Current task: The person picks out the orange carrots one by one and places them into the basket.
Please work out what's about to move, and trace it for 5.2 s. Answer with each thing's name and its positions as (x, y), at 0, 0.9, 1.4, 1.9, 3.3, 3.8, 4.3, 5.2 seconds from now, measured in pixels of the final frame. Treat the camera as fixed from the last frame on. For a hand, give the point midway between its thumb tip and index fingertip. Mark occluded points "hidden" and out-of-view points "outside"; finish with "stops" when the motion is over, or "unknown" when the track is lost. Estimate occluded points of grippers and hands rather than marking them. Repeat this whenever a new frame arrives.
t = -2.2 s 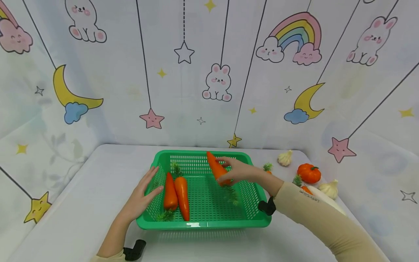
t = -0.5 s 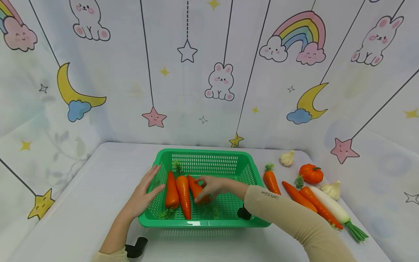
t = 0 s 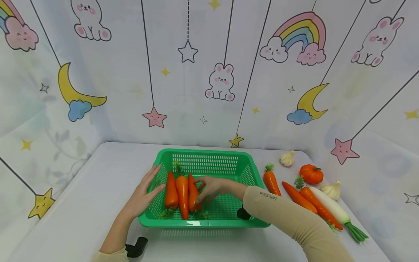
right hand: (195, 193) (198, 178) (215, 165) (240, 161) (310, 172) (306, 178) (289, 179) (276, 179)

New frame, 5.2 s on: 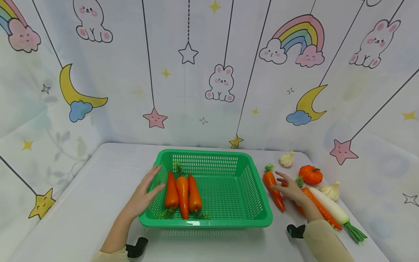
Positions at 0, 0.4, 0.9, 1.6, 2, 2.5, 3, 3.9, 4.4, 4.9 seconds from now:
orange carrot with green leaves: (273, 189) (273, 189) (273, 189) (276, 182) (277, 177) (270, 172) (257, 167) (231, 168) (216, 170) (210, 173)
right hand: (275, 180) (273, 181) (273, 182) (277, 173) (279, 167) (272, 160) (258, 155) (229, 157) (214, 161) (207, 163)

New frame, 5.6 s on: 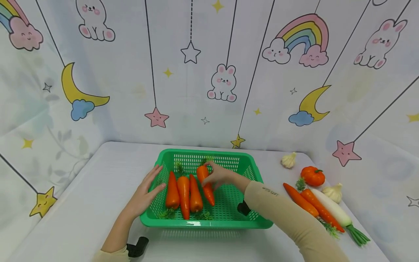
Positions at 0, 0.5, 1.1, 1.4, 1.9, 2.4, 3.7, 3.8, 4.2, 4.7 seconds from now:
orange carrot with green leaves: (206, 183) (204, 189) (204, 193) stops
right hand: (204, 176) (203, 180) (205, 183) (206, 180) (211, 172) (218, 167) (270, 168) (273, 170) (286, 172) (300, 180)

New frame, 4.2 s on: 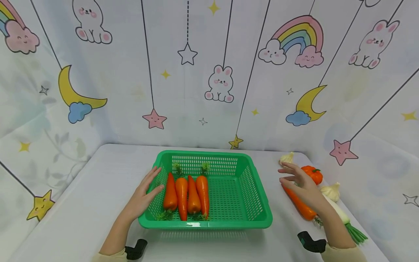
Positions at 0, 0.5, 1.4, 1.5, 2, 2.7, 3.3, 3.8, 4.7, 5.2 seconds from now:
orange carrot with green leaves: (300, 203) (300, 203) (300, 203) (300, 203) (299, 203) (295, 204) (296, 202) (295, 196) (283, 179) (268, 172)
right hand: (283, 172) (297, 179) (306, 189) (306, 190) (305, 196) (298, 203) (299, 201) (301, 196) (289, 179) (273, 173)

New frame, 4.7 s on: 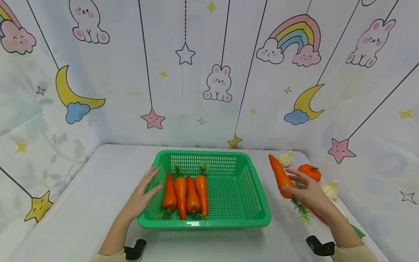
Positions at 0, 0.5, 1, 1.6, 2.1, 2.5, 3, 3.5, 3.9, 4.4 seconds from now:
orange carrot with green leaves: (282, 178) (267, 171) (247, 170) (229, 174) (222, 181) (218, 183) (217, 190) (213, 194) (213, 196) (218, 194)
right hand: (287, 178) (272, 171) (252, 169) (231, 173) (223, 179) (218, 182) (215, 189) (213, 193) (212, 193) (213, 183)

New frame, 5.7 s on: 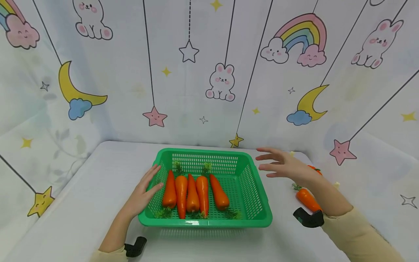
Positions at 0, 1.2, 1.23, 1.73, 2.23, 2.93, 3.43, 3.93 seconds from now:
orange carrot with green leaves: (310, 202) (310, 202) (310, 202) (310, 202) (310, 202) (316, 209) (312, 212) (311, 213)
right hand: (260, 158) (310, 166) (311, 166) (317, 174) (318, 186) (312, 192) (306, 198) (305, 200)

